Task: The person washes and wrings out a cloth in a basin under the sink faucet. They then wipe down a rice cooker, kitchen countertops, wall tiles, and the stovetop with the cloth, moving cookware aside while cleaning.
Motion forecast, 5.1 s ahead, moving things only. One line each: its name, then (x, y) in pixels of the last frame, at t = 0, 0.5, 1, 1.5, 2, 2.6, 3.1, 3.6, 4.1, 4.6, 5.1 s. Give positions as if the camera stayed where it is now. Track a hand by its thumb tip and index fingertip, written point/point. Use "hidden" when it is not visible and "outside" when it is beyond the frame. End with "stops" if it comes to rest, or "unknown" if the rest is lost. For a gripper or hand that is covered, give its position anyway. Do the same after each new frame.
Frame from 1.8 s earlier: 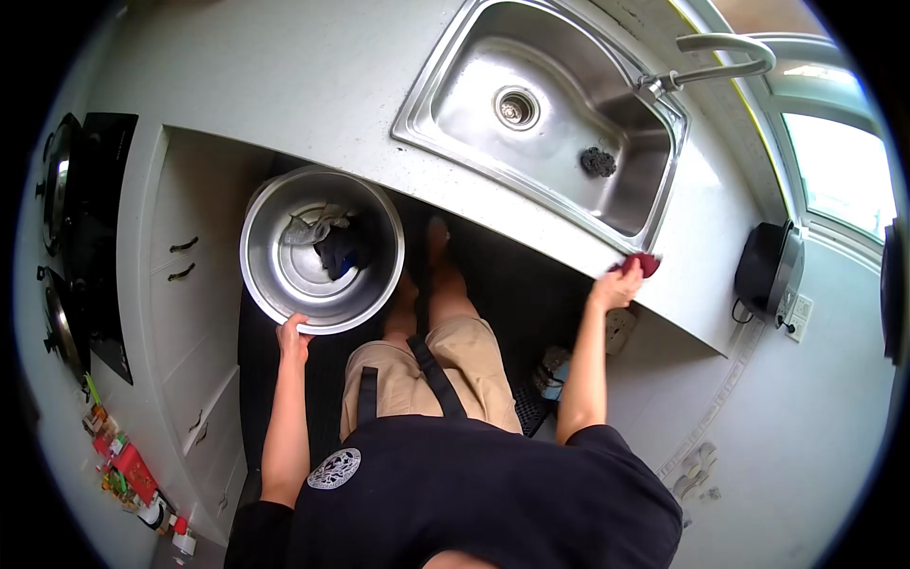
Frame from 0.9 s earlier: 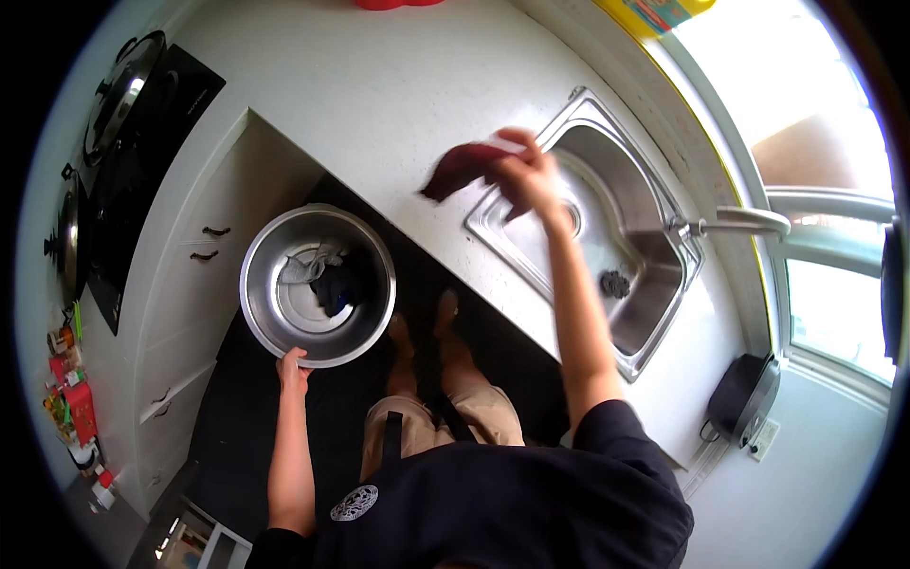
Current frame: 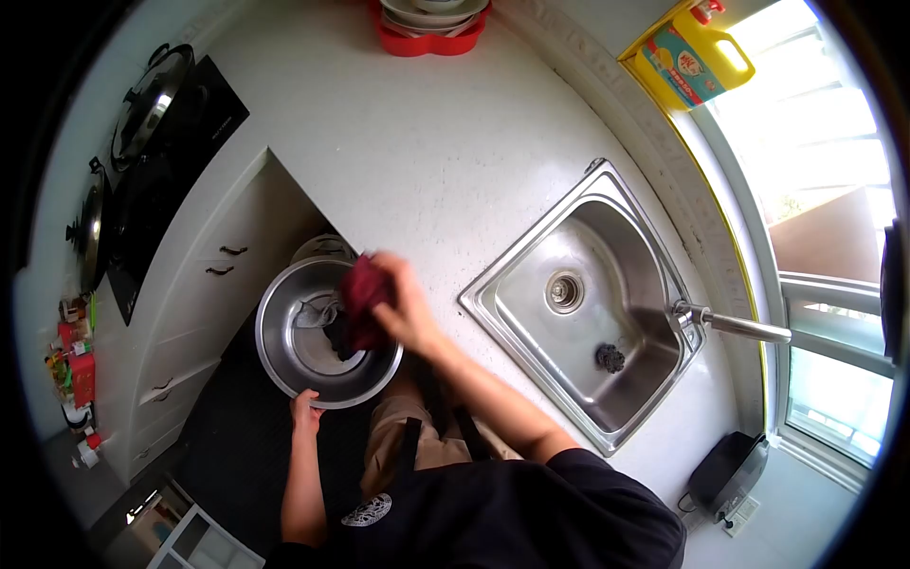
stainless steel basin: (327, 333) (316, 311) (310, 290) (298, 280) (301, 302) (321, 343) (582, 317) (584, 310) (586, 298) (575, 295) (575, 295)
dark red cloth: (364, 300) (477, 130) (487, 88) (281, 194) (419, 145) (570, 434) (688, 365) (612, 339) (566, 293) (576, 282) (590, 313)
dark gray and blue cloth: (341, 336) (341, 336) (341, 336) (341, 336) (341, 336) (341, 336) (341, 336) (341, 336) (580, 308) (584, 313) (621, 311)
left hand: (313, 392)/(311, 384) (295, 367)/(294, 361) (289, 347)/(287, 342) (283, 337)/(281, 335) (282, 357)/(282, 353) (290, 430)/(288, 423) (518, 338)/(515, 329) (541, 323)/(536, 319) (537, 297)/(534, 266) (559, 300)/(561, 288) (613, 281)/(620, 284)
right hand: (378, 304)/(379, 259) (483, 155)/(481, 127) (494, 90)/(505, 73) (290, 205)/(268, 193) (420, 174)/(420, 144) (577, 459)/(578, 444) (685, 373)/(703, 358) (616, 336)/(632, 329) (588, 301)/(589, 300) (590, 312)/(589, 319) (637, 316)/(641, 307)

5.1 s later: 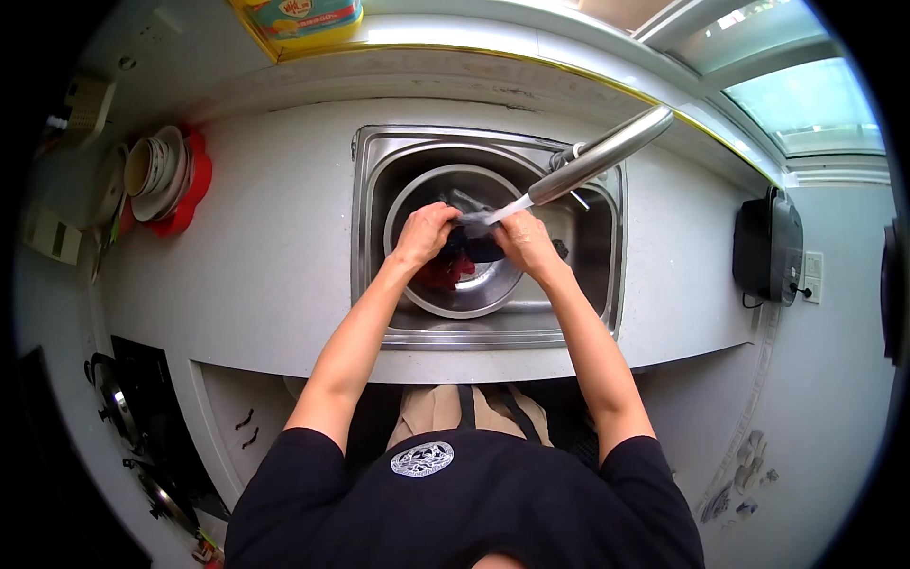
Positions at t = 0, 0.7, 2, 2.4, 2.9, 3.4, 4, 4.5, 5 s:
dark red cloth: (446, 272) (446, 272) (439, 268) (433, 250) hidden hidden hidden hidden hidden
dark gray and blue cloth: (478, 240) (502, 239) (506, 272) (477, 254) (506, 284) (507, 271) (529, 264) (549, 264) (464, 301)
left hand: (447, 223)/(458, 217) (489, 225)/(492, 216) (440, 268)/(432, 266) (449, 266)/(430, 252) (481, 256)/(483, 250) (471, 246)/(472, 250) (503, 251)/(503, 243) (520, 278)/(520, 266) (433, 274)/(435, 266)
right hand: (494, 232)/(492, 220) (536, 245)/(541, 241) (527, 261)/(536, 250) (481, 264)/(482, 239) (482, 280)/(487, 267) (499, 241)/(496, 239) (534, 246)/(523, 246) (509, 236)/(494, 242) (474, 235)/(467, 219)

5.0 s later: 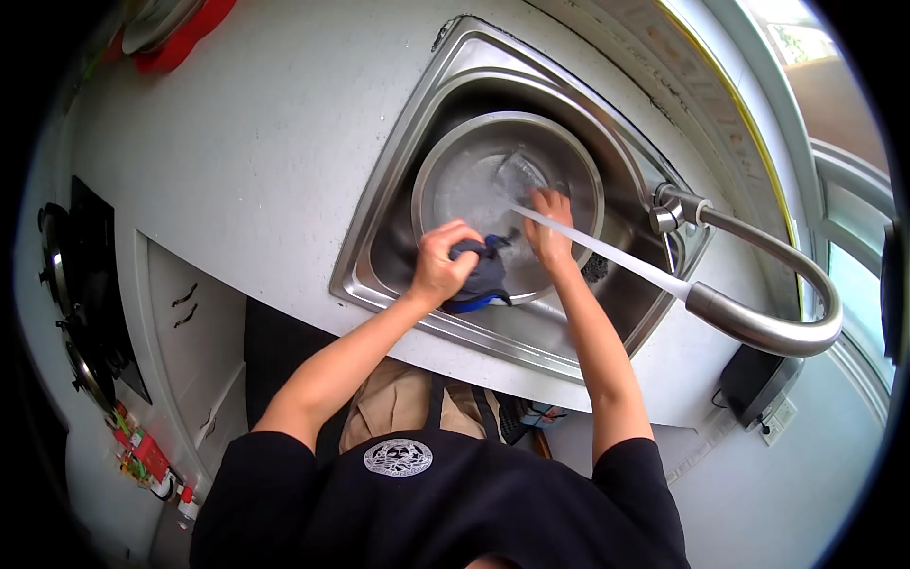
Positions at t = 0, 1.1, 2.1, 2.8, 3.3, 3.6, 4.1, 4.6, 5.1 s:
dark red cloth: hidden (422, 329) (378, 333) (547, 255) (547, 255) (547, 255) (547, 255) (547, 255) (551, 216)
dark gray and blue cloth: (478, 275) (461, 274) (402, 269) (532, 192) stops
light gray cloth: (520, 175) (530, 248) (559, 261) (552, 244) hidden hidden hidden hidden hidden
left hand: (471, 253)/(476, 243) (495, 274)/(514, 259) (424, 266)/(454, 267) (478, 236)/(485, 236) (486, 230)/(520, 206) (470, 267)/(482, 250) (464, 288)/(473, 269) (521, 317)/(527, 298) (536, 220)/(556, 192)
right hand: (529, 211)/(531, 189) (539, 266)/(552, 258) (568, 294)/(576, 284) (558, 293)/(572, 278) (541, 304)/(551, 295) (547, 404)/(547, 392) (498, 495)/(502, 491) (547, 499)/(552, 492) (578, 442)/(582, 432)

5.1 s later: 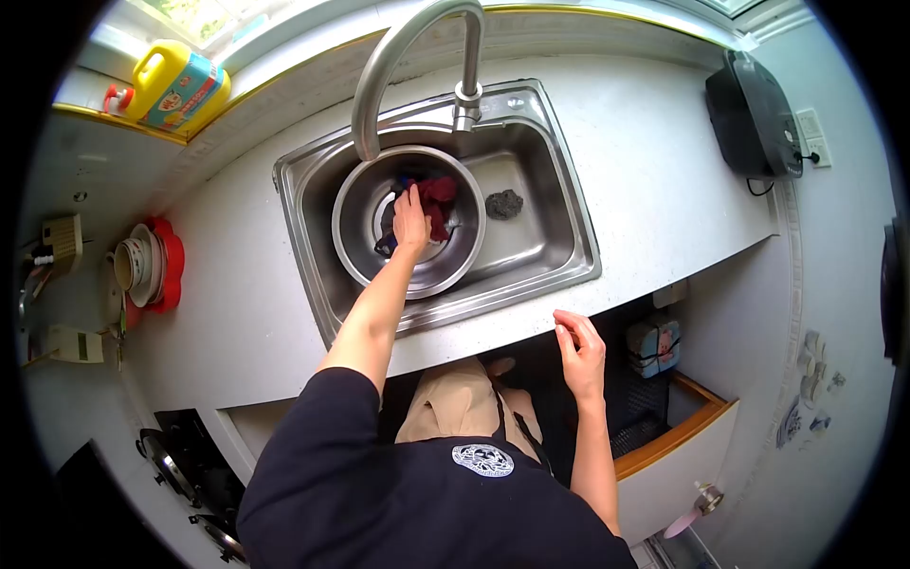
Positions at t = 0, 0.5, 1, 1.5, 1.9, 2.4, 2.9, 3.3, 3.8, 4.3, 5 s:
dark red cloth: (437, 203) (441, 236) (445, 255) (450, 246) (468, 265) (542, 243) hidden hidden hidden hidden (530, 262)
left hand: (426, 215)/(415, 188) (425, 218)/(426, 214) (373, 291)/(373, 277) (427, 243)/(429, 226) (429, 217)/(470, 231) (517, 219)/(524, 211) (582, 242)/(584, 241) (602, 285)/(596, 277) (597, 300)/(594, 290) (572, 298)/(571, 287) (534, 316)/(558, 310)
right hand: (562, 324)/(558, 313) (494, 259)/(493, 244) (486, 243)/(494, 227) (462, 273)/(460, 243) (452, 242)/(441, 233) (554, 211)/(550, 203) (542, 202)/(531, 210) (523, 244)/(523, 258) (518, 262)/(525, 273) (503, 257)/(507, 268) (510, 230)/(497, 235)

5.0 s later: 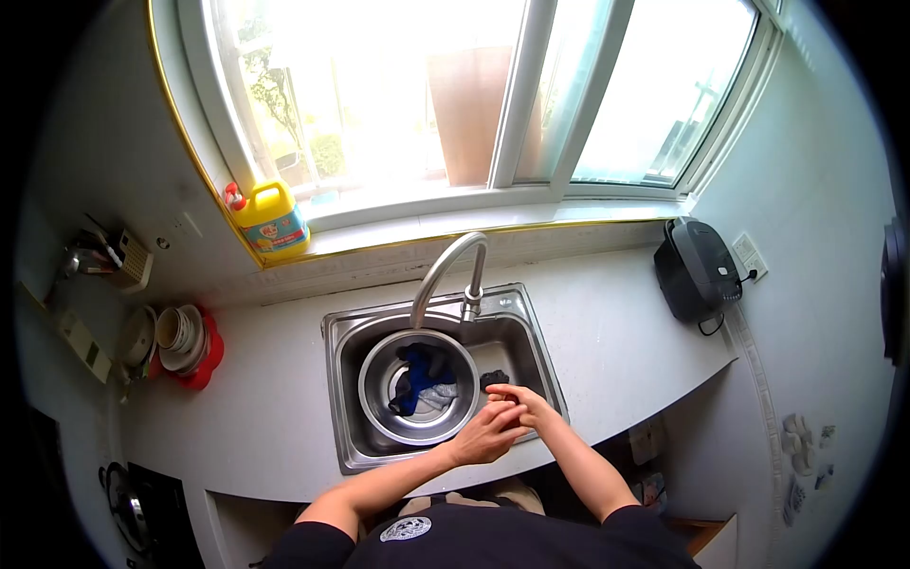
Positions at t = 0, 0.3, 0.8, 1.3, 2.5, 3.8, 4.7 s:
dark red cloth: (509, 408) (503, 403) (540, 401) (579, 362) (759, 305) (707, 227) (742, 288)
left hand: (511, 438)/(526, 428) (499, 407)/(483, 391) (534, 403)/(513, 411) (499, 389)/(498, 387) (635, 354)/(629, 339) (717, 297)/(698, 276) (706, 277)/(688, 276)
right hand: (496, 386)/(487, 390) (523, 397)/(511, 396) (561, 381)/(557, 377) (587, 360)/(584, 356) (765, 306)/(765, 299) (695, 231)/(693, 221) (745, 295)/(743, 280)

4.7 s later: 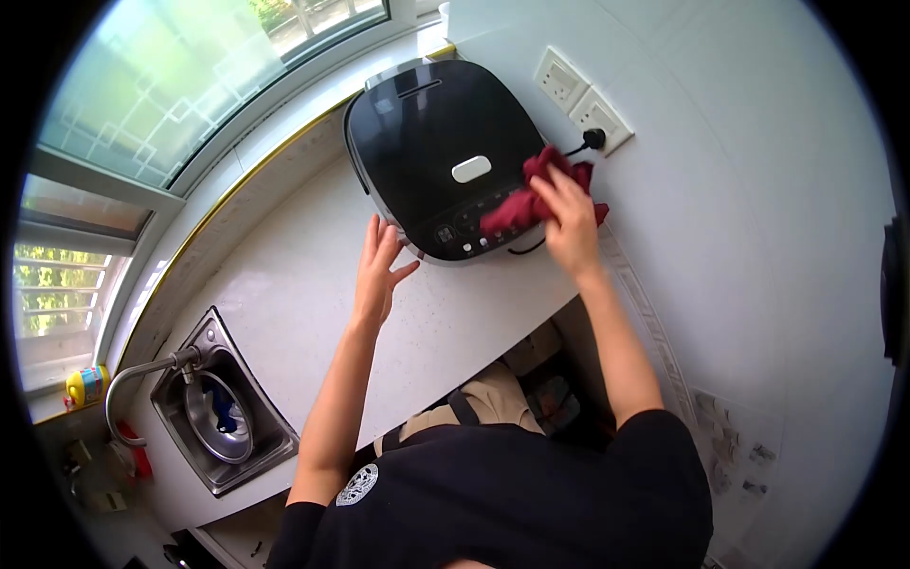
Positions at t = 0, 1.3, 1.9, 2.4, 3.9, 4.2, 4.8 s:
dark red cloth: (540, 196) (470, 329) (555, 276) (556, 256) (438, 132) (332, 206) (382, 244)
black and gray rice cooker: (444, 161) (444, 161) (487, 158) (401, 192) (275, 299) (275, 303) (286, 299)
left hand: (387, 228)/(377, 215) (338, 126)/(360, 135) (460, 103)/(437, 100) (322, 202)/(301, 202) (227, 353)/(218, 353) (225, 352)/(217, 353) (213, 351)/(206, 348)
right hand: (555, 207)/(540, 177) (459, 341)/(452, 322) (541, 284)/(552, 261) (555, 264)/(557, 240) (422, 120)/(431, 112) (335, 222)/(316, 213) (376, 258)/(359, 236)

